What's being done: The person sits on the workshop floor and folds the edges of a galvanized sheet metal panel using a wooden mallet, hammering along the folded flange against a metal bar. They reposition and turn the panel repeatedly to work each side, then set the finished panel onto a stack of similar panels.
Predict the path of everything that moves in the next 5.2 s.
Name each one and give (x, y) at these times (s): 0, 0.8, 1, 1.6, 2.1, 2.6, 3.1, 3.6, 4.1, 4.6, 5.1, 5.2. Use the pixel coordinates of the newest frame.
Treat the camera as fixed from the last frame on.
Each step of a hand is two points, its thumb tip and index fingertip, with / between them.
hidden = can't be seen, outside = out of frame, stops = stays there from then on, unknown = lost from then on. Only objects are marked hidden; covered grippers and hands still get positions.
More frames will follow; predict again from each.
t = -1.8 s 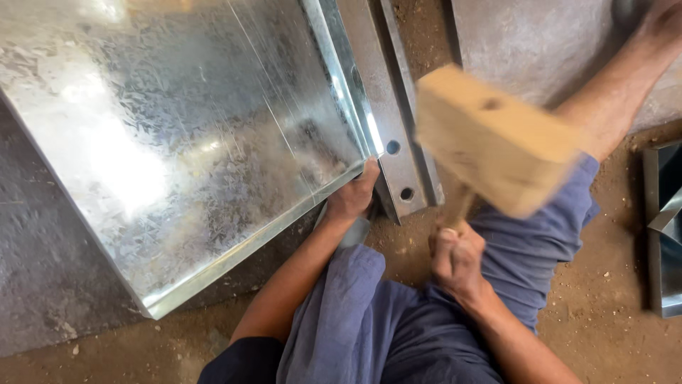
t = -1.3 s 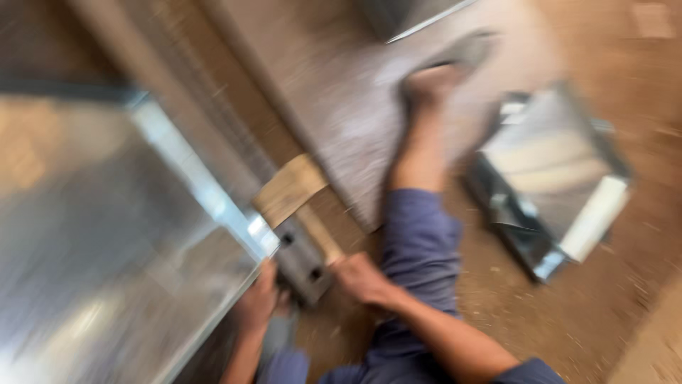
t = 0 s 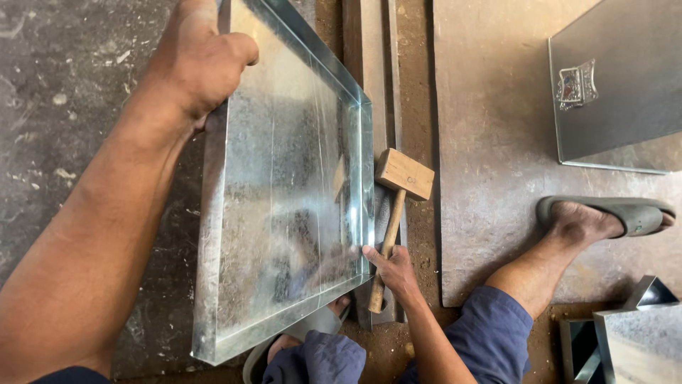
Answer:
square galvanized sheet metal tray: (296, 176) (293, 179) (292, 182) (291, 183) (293, 185) (285, 185) (285, 180) (282, 178) (276, 183) (268, 185) (260, 184) (261, 179)
wooden mallet: (401, 192) (418, 172) (427, 153) (461, 131) (416, 185) (496, 124) (442, 124) (417, 156) (408, 178) (481, 190) (464, 263) (396, 237)
left hand: (250, 51)/(243, 22) (244, 55)/(235, 55) (244, 52)/(237, 51) (235, 45)/(227, 31) (225, 55)/(226, 25) (209, 73)/outside (198, 76)/outside (202, 71)/outside (215, 185)/(197, 152) (192, 211)/(168, 181) (188, 210)/(165, 177) (189, 209)/(173, 177)
right hand: (369, 247)/(368, 255) (400, 232)/(407, 252) (412, 220)/(407, 239) (418, 215)/(412, 237) (425, 260)/(417, 281) (437, 214)/(416, 230) (412, 205)/(401, 219) (397, 213)/(400, 237) (364, 238)/(379, 253) (436, 280)/(419, 293) (414, 320)/(410, 329) (407, 317)/(403, 329)

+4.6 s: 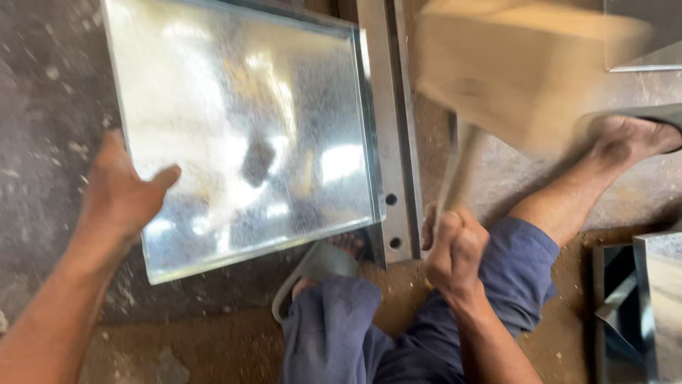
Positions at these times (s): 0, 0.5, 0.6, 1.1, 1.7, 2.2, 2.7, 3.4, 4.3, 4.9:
wooden mallet: (496, 107) (478, 194) (402, 174) (491, 237) (417, 214) (509, 167) (403, 106) (425, 47) (414, 35) (424, 45)
left hand: (177, 169)/(147, 141) (177, 169)/(146, 137) (178, 169)/(155, 136) (189, 172)/(174, 144) (193, 168)/(176, 141) (193, 162)/(170, 137) (193, 165)/(166, 132) (191, 158)/(164, 127) (195, 157)/(168, 126) (195, 160)/(171, 132)
right hand: (445, 215)/(428, 230) (423, 257)/(421, 266) (418, 255)/(416, 266) (436, 286)/(428, 293) (427, 281)/(422, 302) (445, 238)/(431, 254) (420, 195)/(417, 209) (424, 145)/(414, 172) (412, 114)/(408, 149) (417, 127)/(412, 163)

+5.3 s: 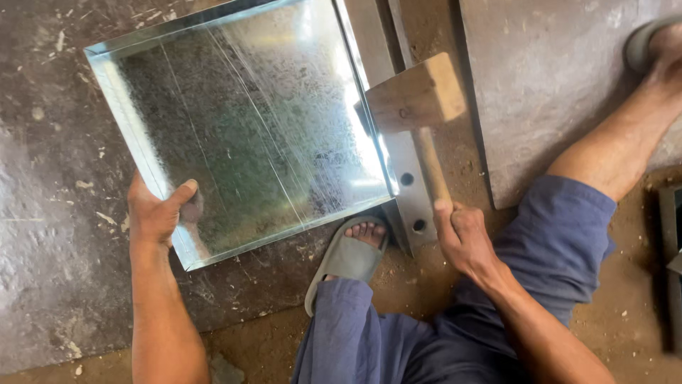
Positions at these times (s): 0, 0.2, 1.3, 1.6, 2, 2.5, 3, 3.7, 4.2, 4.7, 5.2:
square galvanized sheet metal tray: (245, 128) (247, 123) (263, 121) (264, 121) (267, 125) (266, 121) (271, 120) (280, 147) stops
wooden mallet: (419, 119) (429, 157) (450, 173) (439, 193) (452, 186) (568, 188) (442, 170) (436, 86) (405, 27) outside (402, 2)
left hand: (194, 182)/(170, 157) (196, 181)/(168, 153) (376, 107)/(380, 89) (374, 106)/(376, 99) (373, 109)/(374, 105) (373, 106)/(374, 101) (375, 101)/(375, 95) (384, 108)/(349, 70) (381, 107)/(350, 66) stops
right hand: (438, 202)/(444, 226) (450, 241)/(453, 264) (455, 253)/(451, 268) (452, 268)/(451, 275) (460, 267)/(454, 282) (486, 265)/(469, 265) (454, 238)/(456, 266) (444, 171)/(446, 191) (432, 104)/(434, 139) (441, 95)/(435, 130) (434, 97)/(429, 122)

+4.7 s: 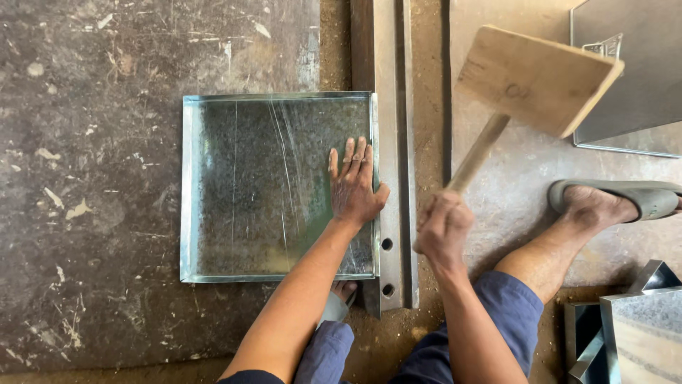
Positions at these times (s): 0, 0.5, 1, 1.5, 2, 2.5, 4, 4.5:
square galvanized sheet metal tray: (280, 187) (281, 186) (281, 186) (294, 186) (280, 180) (288, 173) (282, 179) (283, 181)
wooden mallet: (517, 105) (421, 117) (496, 126) (493, 157) (420, 198) (516, 271) (453, 228) (518, 207)
left hand: (381, 183)/(366, 145) (380, 183)/(366, 143) (386, 179)/(366, 145) (358, 171)/(343, 142) (355, 167)/(345, 136) stops
right hand: (436, 191)/(423, 216) (425, 191)/(417, 209) (453, 200)/(441, 218) (444, 235)/(427, 259) (416, 272)/(410, 287) (431, 315)/(422, 331) (435, 291)/(425, 310) (463, 263)/(442, 273)

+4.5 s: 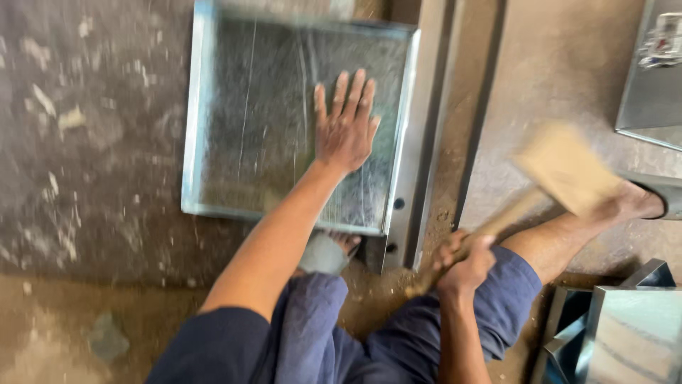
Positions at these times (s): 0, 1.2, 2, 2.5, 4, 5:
square galvanized sheet metal tray: (296, 123) (297, 122) (290, 129) (473, 74) (416, 167) (427, 159)
wooden mallet: (549, 187) (517, 103) (446, 164) (554, 306) (459, 313) (450, 302)
left hand: (375, 118)/(369, 80) (374, 120)/(368, 81) (378, 121)/(373, 76) (501, 148)/(517, 100) (414, 215)/(398, 189) (397, 213)/(411, 198)
right hand: (475, 236)/(450, 244) (461, 169)/(447, 181) (427, 221)/(418, 243) outside (407, 312)/(401, 311) (399, 307)/(399, 296)

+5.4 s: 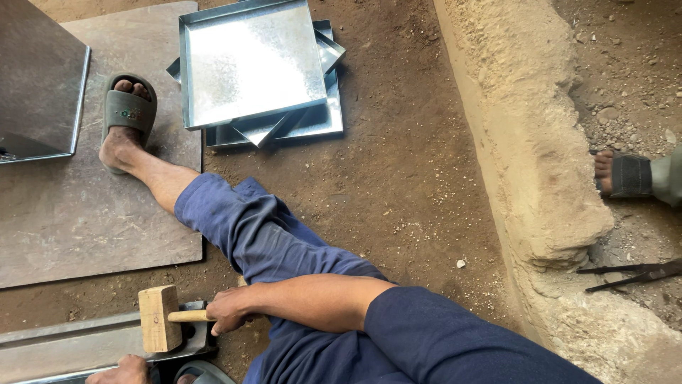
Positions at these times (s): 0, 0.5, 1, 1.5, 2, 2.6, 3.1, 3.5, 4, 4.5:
square galvanized sheet metal tray: (59, 380) (61, 380) outside outside outside outside outside outside outside outside
wooden mallet: (170, 317) (170, 317) (141, 312) (118, 302) (85, 330) (85, 330) (85, 330) (85, 330) (160, 280) (104, 302)
left hand: (149, 355)/(132, 349) (153, 359)/(129, 357) (113, 348)/(88, 364) outside outside outside outside outside (141, 365)/(145, 366) (135, 365)/(143, 365)
right hand: (210, 340)/(222, 326) (211, 341)/(220, 326) (189, 339)/(212, 316) (180, 314)/(195, 293) (93, 288)/(109, 286) (96, 334)/(120, 323) (67, 383)/(93, 366) (72, 379)/(96, 363) (210, 292)/(213, 278) (176, 310)/(195, 311)

